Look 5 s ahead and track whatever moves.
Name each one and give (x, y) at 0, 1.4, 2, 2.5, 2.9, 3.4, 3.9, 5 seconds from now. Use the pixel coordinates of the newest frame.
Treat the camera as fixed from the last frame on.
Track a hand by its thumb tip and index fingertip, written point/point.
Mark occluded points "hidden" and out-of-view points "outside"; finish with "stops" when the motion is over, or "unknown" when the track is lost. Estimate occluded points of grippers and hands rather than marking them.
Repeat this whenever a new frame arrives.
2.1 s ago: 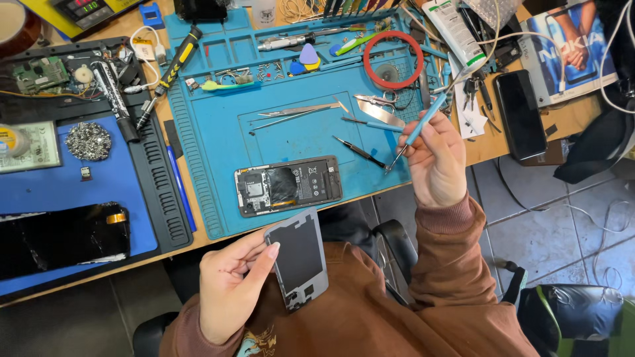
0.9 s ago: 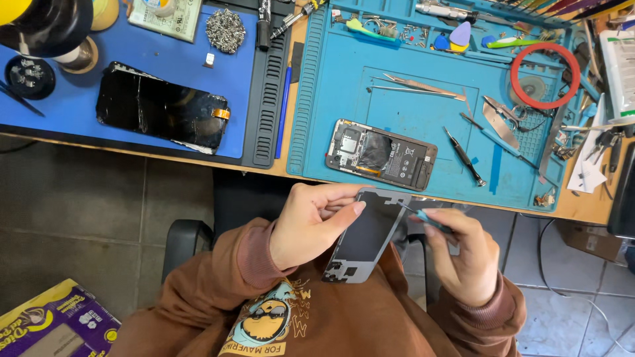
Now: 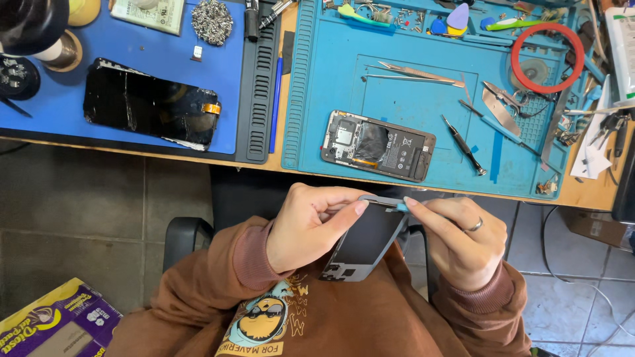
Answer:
blue-handled metal pry tool: (422, 211) (418, 220) (413, 222) (409, 219) (411, 218) (410, 219) (408, 223) (406, 233)
left hand: (358, 207)/(372, 197) (357, 205)/(363, 223) (353, 203)/(356, 229) (347, 194)/(366, 215) (353, 221)/(364, 213) (355, 220)/(366, 214) (352, 211)/(363, 219) (357, 226)/(368, 227)
right hand: (422, 204)/(409, 210) (407, 218)/(405, 213) (399, 221)/(401, 213) (400, 214)/(399, 212) (400, 217)/(402, 211) (398, 219)/(399, 214) (400, 218)/(395, 215) (394, 225)/(391, 223)

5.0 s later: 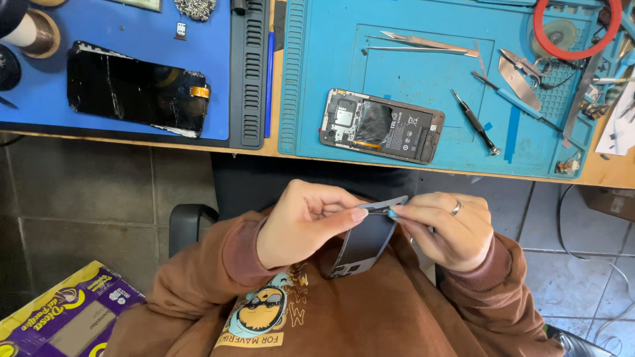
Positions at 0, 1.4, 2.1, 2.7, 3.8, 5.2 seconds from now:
grey phone back cover with black pad: (367, 238) (377, 238) (372, 235) (349, 255) (348, 269) outside
blue-handled metal pry tool: (411, 220) (412, 211) (414, 209) (405, 235) (380, 265) (392, 323)
left hand: (359, 214)/(370, 214) (357, 209)/(363, 202) (356, 208)/(368, 179) (327, 212)/(346, 203) (275, 216)/(282, 218) (322, 354)/(345, 310)
right hand: (398, 212)/(395, 210) (401, 206)/(399, 205) (406, 202)/(402, 197) (398, 227)/(390, 217) (356, 258)/(356, 260) (360, 320)/(357, 304)

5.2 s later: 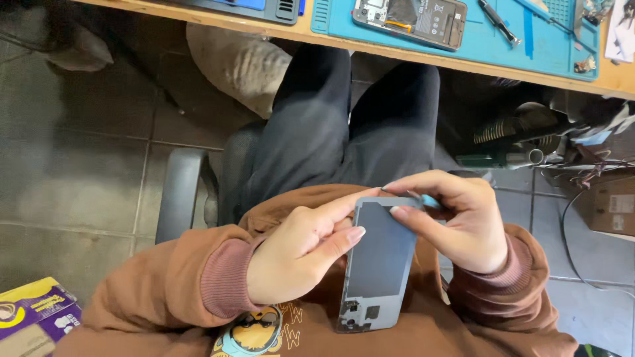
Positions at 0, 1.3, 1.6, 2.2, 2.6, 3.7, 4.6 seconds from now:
grey phone back cover with black pad: (379, 263) (364, 268) (354, 293) stops
blue-handled metal pry tool: (434, 203) (412, 199) (425, 180) (471, 213) (432, 184) (429, 200) (429, 207)
left hand: (357, 230)/(380, 191) (357, 229)/(368, 247) (345, 252)/(358, 243) (344, 259)/(317, 273) (347, 257)/(306, 274) (345, 260)/(308, 283) (345, 260)/(309, 284)
right hand: (395, 210)/(392, 191) (386, 204)/(381, 194) (424, 189)/(442, 173) (461, 213)/(436, 203) (397, 203)/(416, 194) (391, 219)/(412, 211) (390, 224)/(412, 218)

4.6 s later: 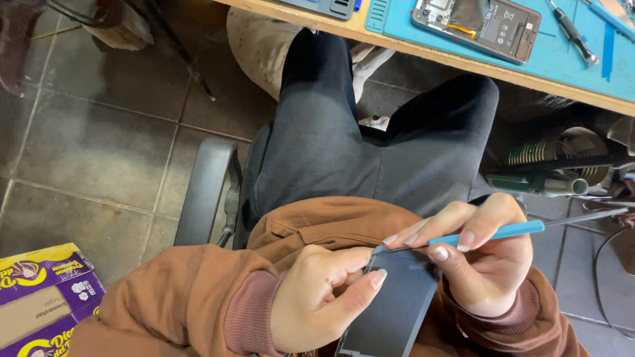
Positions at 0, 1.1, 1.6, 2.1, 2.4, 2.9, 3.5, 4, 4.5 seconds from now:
blue-handled metal pry tool: (487, 234) (492, 237) (490, 240) (488, 245) (489, 248) (487, 250) (493, 249) (493, 258) (493, 263)
left hand: (380, 276)/(337, 295) (381, 279)/(341, 299) (380, 276)/(345, 298) (379, 276)/(348, 298) (379, 280)/(342, 299) (379, 281)/(343, 299) (381, 283)/(342, 301) (381, 283)/(342, 302) (380, 283)/(349, 303)
right hand: (438, 245)/(465, 243) (441, 249)/(472, 247) (438, 249)/(468, 248) (434, 255)/(466, 251) (437, 256)/(470, 255) (435, 258)/(467, 256) (443, 258)/(475, 255) (441, 267)/(474, 263) (439, 269)/(473, 268)

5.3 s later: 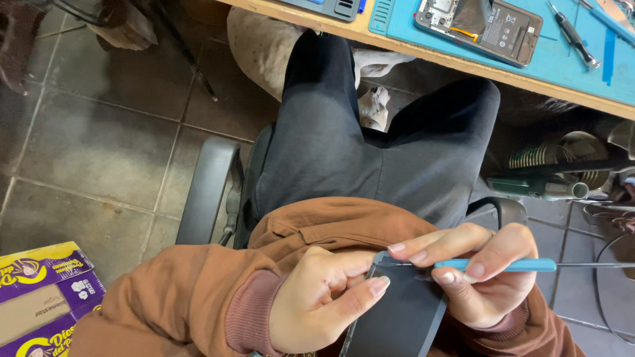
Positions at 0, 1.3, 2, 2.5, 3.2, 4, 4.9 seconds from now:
grey phone back cover with black pad: (393, 318) (394, 323) (393, 322) (394, 322) (393, 320) (373, 299) (373, 307)
blue-handled metal pry tool: (495, 265) (499, 275) (498, 275) (505, 289) (490, 295) (453, 257) (450, 272)
left hand: (384, 282)/(348, 303) (386, 288)/(352, 306) (385, 286)/(353, 304) (387, 291)/(356, 309) (381, 260)/(347, 290) (353, 245)/(315, 279) (348, 265)/(316, 289)
right hand: (443, 272)/(474, 270) (449, 281)/(480, 279) (448, 281)/(478, 278) (455, 290)/(486, 291) (439, 289)/(465, 292) (456, 241)/(436, 248) (463, 263)/(425, 261)

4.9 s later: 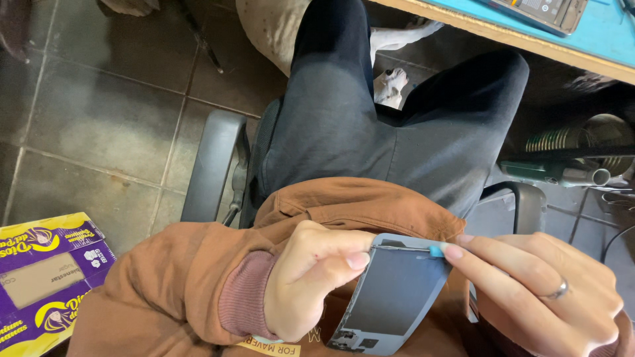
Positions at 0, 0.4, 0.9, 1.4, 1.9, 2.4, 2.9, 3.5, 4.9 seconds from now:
left hand: (365, 250)/(329, 273) (372, 259)/(335, 285) (364, 243)/(334, 281) (390, 269)/(359, 288) (392, 268)/(349, 288) (392, 268)/(351, 287) (390, 267)/(348, 289) (382, 251)/(345, 286) (389, 272)/(348, 289)
right hand: (493, 253)/(449, 249) (506, 251)/(449, 247) (506, 262)/(454, 254) (510, 249)/(452, 251) (514, 243)/(455, 250) (508, 248)/(450, 251) (506, 253)/(449, 255) (495, 264)/(444, 250) (478, 250)/(440, 254)

